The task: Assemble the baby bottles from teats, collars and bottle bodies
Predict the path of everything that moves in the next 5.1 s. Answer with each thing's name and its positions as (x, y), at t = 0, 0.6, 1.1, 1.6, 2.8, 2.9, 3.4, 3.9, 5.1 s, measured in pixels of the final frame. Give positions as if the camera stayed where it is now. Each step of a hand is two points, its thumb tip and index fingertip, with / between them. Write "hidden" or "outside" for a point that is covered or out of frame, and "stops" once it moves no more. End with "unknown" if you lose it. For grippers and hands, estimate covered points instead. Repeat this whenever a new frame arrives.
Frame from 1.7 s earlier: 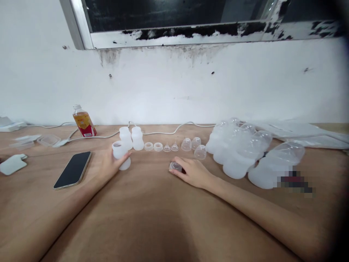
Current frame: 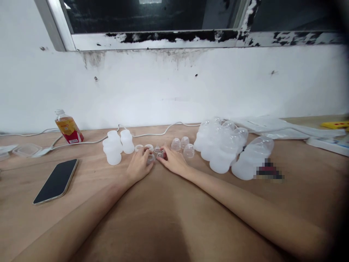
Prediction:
frosted bottle body: (221, 156) (221, 156) (221, 156) (222, 158) (156, 170) (156, 169) (133, 169) (136, 169) hidden
translucent screw collar: hidden hidden hidden hidden (168, 168) (168, 167) (145, 155) (150, 159) (159, 167)
clear silicone teat: hidden hidden hidden hidden hidden hidden (150, 151) (157, 154) (163, 163)
clear dome cap: (229, 130) (229, 130) (229, 130) hidden (174, 165) (174, 165) (177, 155) (176, 148) hidden
left hand: (153, 161)/(154, 155) (151, 159)/(150, 156) (150, 159)/(149, 156) (150, 157)/(151, 151) (171, 177)/(163, 165) (173, 179)/(164, 165) (148, 160)/(148, 162) (154, 170)/(153, 159) unknown
right hand: (159, 156)/(160, 150) (161, 157)/(160, 149) (160, 158)/(162, 149) (211, 140)/(228, 142) (163, 162)/(166, 167) (163, 163)/(166, 166) (174, 161)/(174, 149) (170, 150)/(172, 142) (160, 162)/(160, 163)

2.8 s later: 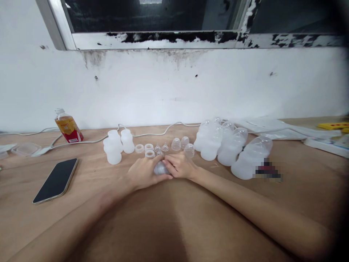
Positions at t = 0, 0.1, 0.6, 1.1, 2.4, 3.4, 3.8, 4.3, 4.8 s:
frosted bottle body: (156, 169) (156, 168) (133, 168) (136, 168) hidden (135, 153) (129, 153) (128, 152) (126, 150)
translucent screw collar: (168, 167) (168, 166) (145, 154) (150, 158) (159, 166) (163, 175) (163, 175) (163, 175) (163, 171)
clear silicone teat: hidden hidden (151, 150) (158, 153) (164, 162) (165, 171) (165, 171) (165, 171) (164, 168)
clear dome cap: (174, 164) (174, 165) (177, 154) (176, 147) hidden (180, 151) stops
left hand: (171, 176)/(163, 164) (174, 177)/(164, 164) (148, 159)/(148, 161) (155, 169)/(153, 158) unknown
right hand: (164, 161)/(166, 166) (164, 162)/(167, 166) (174, 160)/(174, 149) (170, 149)/(172, 141) (161, 160)/(160, 162) (156, 173)/(162, 170) (157, 171)/(163, 170) (160, 168)/(162, 170) (162, 165)/(160, 166)

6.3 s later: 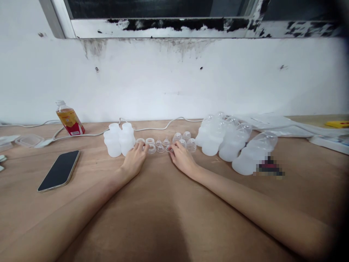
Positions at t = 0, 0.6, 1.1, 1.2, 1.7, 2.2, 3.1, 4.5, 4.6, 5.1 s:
frosted bottle body: (211, 142) (211, 142) (214, 143) (215, 143) (157, 165) (154, 166) (137, 164) (146, 165) (146, 165) (115, 163)
translucent screw collar: hidden hidden hidden hidden (167, 163) (166, 165) (148, 163) (159, 163) (159, 163) (162, 160)
clear silicone teat: hidden hidden hidden hidden hidden hidden (156, 161) (165, 161) (165, 162) (169, 157)
clear dome cap: (217, 122) (220, 122) (222, 122) (222, 122) (173, 161) (172, 164) (196, 153) stops
left hand: (143, 152)/(148, 147) (145, 153)/(150, 148) (147, 154)/(153, 147) (152, 153)/(155, 143) (162, 171)/(161, 158) (166, 174)/(159, 160) (153, 170)/(148, 158) (156, 173)/(149, 158) (156, 173)/(148, 159) (123, 162)/(117, 151)
right hand: (172, 152)/(169, 151) (210, 130)/(215, 123) (216, 131)/(221, 125) (213, 130)/(221, 125) (163, 152)/(162, 162) (161, 158)/(166, 167) (188, 156)/(195, 143) (165, 155)/(161, 158) (163, 158)/(160, 159) (166, 160)/(163, 155)

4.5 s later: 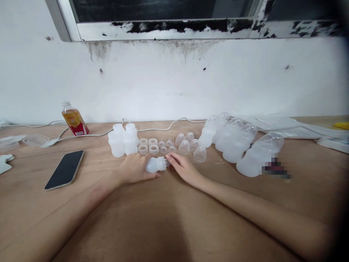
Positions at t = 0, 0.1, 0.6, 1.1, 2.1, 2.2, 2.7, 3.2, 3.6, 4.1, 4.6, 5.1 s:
frosted bottle body: (149, 166) (149, 166) (119, 163) (110, 154) (113, 154) stops
frosted bottle body: (207, 136) (207, 136) (207, 136) (207, 136) (207, 136) (207, 136) (207, 136) (207, 136) (207, 136) (207, 135) (207, 134) (165, 160)
translucent screw collar: (162, 164) (163, 164) (166, 161) (169, 168) (167, 167) (166, 166) (161, 161) (158, 158) (157, 158) (156, 157) (156, 157) hidden
clear silicone teat: (168, 162) (169, 163) (173, 158) (172, 165) (168, 162) (167, 161) (173, 151) (169, 155) stops
clear dome cap: (212, 122) (212, 122) (212, 122) (212, 122) (212, 122) (212, 122) (212, 122) (212, 122) (212, 122) (212, 122) (213, 119) (177, 146)
left hand: (160, 174)/(152, 159) (160, 174)/(152, 159) (127, 162)/(121, 151) (118, 158)/(110, 148) (163, 186)/(162, 160) (172, 180)/(169, 157) (162, 165)/(162, 160) (156, 163)/(158, 158) (156, 162)/(156, 159) (156, 162)/(155, 157) (158, 160)/(155, 151) (171, 162)/(168, 147)
right hand: (169, 156)/(165, 159) (167, 159)/(164, 159) (170, 161)/(166, 156) (163, 165)/(167, 163) (163, 162)/(161, 161) (164, 161)/(161, 159) (169, 153)/(170, 151) (167, 159)/(167, 153) (169, 158)/(167, 152) (191, 129)/(188, 119) (205, 122)/(210, 114) (169, 149)/(170, 144)

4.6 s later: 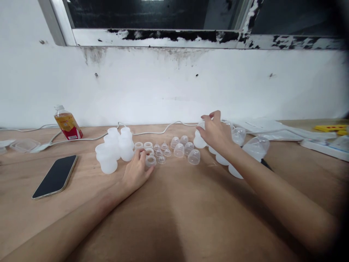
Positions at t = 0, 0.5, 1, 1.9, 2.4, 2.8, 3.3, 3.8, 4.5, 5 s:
frosted bottle body: (201, 138) (159, 164) (154, 167) (150, 166) (151, 168) (144, 168) (151, 168) (148, 168) (125, 163) (124, 161)
translucent screw collar: hidden (166, 155) (162, 161) (160, 160) (161, 164) (156, 157) (163, 162) (173, 151) (160, 187) (160, 185)
clear silicone teat: hidden hidden (167, 156) (164, 157) (163, 155) (161, 154) (166, 157) (178, 150) (161, 182) (161, 181)
clear dome cap: (205, 123) (170, 150) (170, 156) (178, 158) (183, 159) stops
left hand: (153, 164)/(150, 155) (165, 166)/(163, 150) (169, 169)/(162, 158) (163, 172)/(156, 156) (166, 179)/(159, 156) (163, 171)/(154, 151) (166, 178)/(159, 156) (165, 170)/(160, 156) (131, 162)/(132, 153) unknown
right hand: (198, 126)/(202, 118) (163, 153)/(164, 148) (164, 162)/(163, 156) (163, 155)/(162, 159) (161, 174)/(153, 165) (162, 156)/(156, 149) (164, 149)/(161, 151) (176, 145)/(173, 146) (152, 183)/(158, 179) (154, 180)/(157, 180)

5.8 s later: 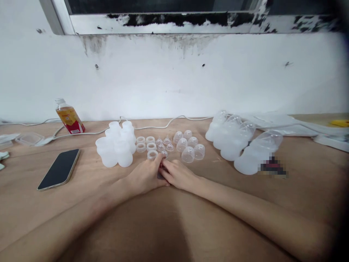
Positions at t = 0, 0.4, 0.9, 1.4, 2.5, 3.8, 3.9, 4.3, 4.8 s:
frosted baby bottle with teat: (252, 157) (252, 157) (252, 157) (252, 157) (202, 178) (145, 158) (146, 158) (147, 157) (150, 157)
translucent screw collar: (162, 173) (159, 177) (141, 157) (141, 156) hidden hidden hidden hidden hidden
clear silicone teat: (164, 170) (164, 169) (176, 155) (173, 154) (171, 153) hidden hidden hidden hidden
clear dome cap: (272, 140) (272, 140) (272, 140) (272, 140) (216, 154) (171, 166) (170, 165) (170, 167) (206, 164)
left hand: (167, 182)/(166, 160) (155, 178)/(159, 168) (141, 168)/(148, 165) (140, 162)/(148, 154) (167, 158)/(165, 151) (162, 156)/(153, 153) (164, 158)/(155, 150) stops
right hand: (160, 168)/(159, 170) (164, 171)/(161, 167) (175, 158)/(172, 149) (173, 157)/(169, 150) (207, 158)/(208, 159) (168, 169)/(167, 152) (167, 171)/(165, 154) (168, 172)/(167, 159) (200, 164)/(205, 153)

